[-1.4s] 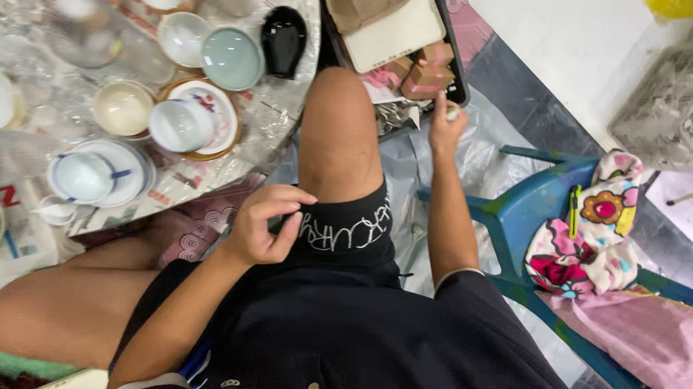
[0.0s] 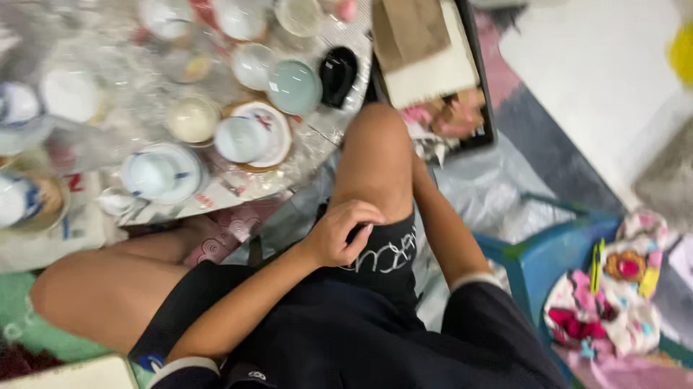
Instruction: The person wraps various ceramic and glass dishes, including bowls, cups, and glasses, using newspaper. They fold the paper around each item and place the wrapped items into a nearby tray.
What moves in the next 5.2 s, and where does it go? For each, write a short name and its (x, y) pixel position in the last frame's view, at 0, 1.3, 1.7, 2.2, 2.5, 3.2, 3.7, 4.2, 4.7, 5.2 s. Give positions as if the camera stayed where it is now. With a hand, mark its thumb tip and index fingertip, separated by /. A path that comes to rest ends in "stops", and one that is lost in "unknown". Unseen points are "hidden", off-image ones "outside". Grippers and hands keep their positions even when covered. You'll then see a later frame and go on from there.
crumpled newspaper sheet with blue print: hidden outside outside outside outside (155, 134) (171, 82) (161, 108) (163, 105) (208, 123)
fluted bowl with blue rim: hidden hidden hidden hidden hidden hidden (191, 89) (212, 126) (208, 68) outside
left hand: (368, 224)/(375, 217) (146, 146)/(111, 132) (98, 145)/(50, 134) (115, 132)/(70, 118) (39, 130)/(23, 109) (190, 169)/(188, 111) (165, 172)/(184, 114) (200, 171)/(164, 102) (183, 143)/(157, 117) (161, 171)/(139, 157)
right hand: (386, 169)/(385, 153) outside outside outside outside (193, 136)/(148, 110) (237, 42)/(239, 35) (229, 100)/(207, 86) (236, 91)/(233, 74) outside/(336, 1)

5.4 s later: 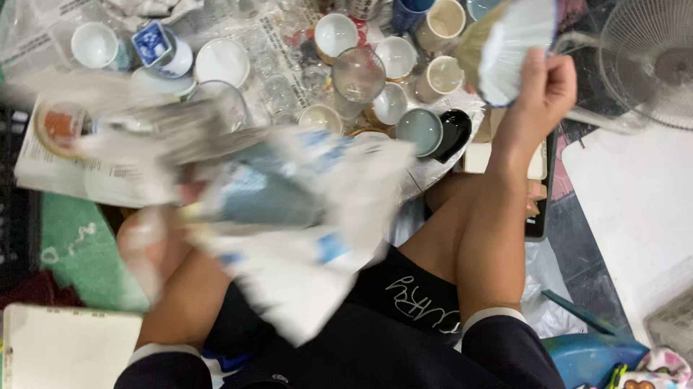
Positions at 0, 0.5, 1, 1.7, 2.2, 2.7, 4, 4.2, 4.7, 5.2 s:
crumpled newspaper sheet with blue print: (281, 205) (291, 214) (336, 240) (342, 225) (340, 218) (338, 184) (332, 147) (333, 146) (335, 150) (339, 202)
fluted bowl with blue rim: (509, 49) (423, 33) (398, 42) stops
left hand: (236, 173)/(217, 152) (247, 170)/(217, 148) (278, 212)/(278, 194) (291, 199)/(294, 175) (294, 195)/(296, 173) (293, 169)/(281, 142) (321, 154)/(288, 102) (312, 154)/(286, 116) (306, 149)/(295, 147) (281, 168)/(296, 165)
right hand: (532, 53)/(527, 77) (452, 40)/(449, 32) (424, 50)/(422, 40) (412, 62)/(417, 55) (412, 66)/(424, 52) (421, 94)/(415, 55) (354, 182)/(360, 142) (353, 168)/(358, 138) (345, 166)/(354, 138) (365, 165)/(362, 156)

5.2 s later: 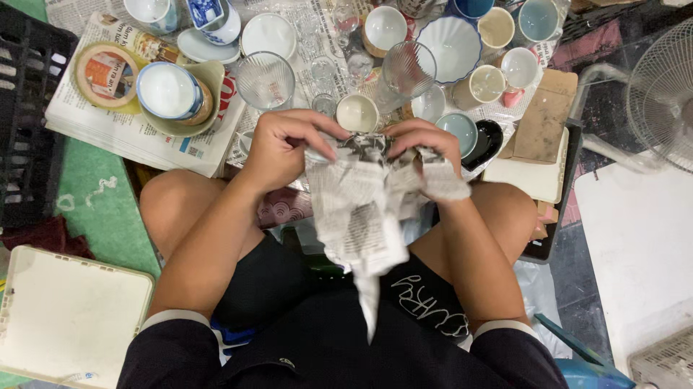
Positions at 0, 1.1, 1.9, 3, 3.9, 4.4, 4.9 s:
crumpled newspaper sheet with blue print: (366, 194) (363, 183) (352, 151) (557, 272) (498, 253) (492, 238) hidden
left hand: (315, 152)/(333, 151) (335, 167)/(349, 150) (342, 144)/(351, 112) (390, 257)/(406, 257) (407, 273)/(426, 270) (440, 270)/(474, 272) (380, 164)/(406, 162)
right hand: (395, 162)/(394, 153) (367, 190)/(375, 148) (377, 179)/(359, 157) (565, 283)/(575, 268) (476, 248)/(477, 246) (494, 239)/(506, 229) (488, 123)/(486, 95)

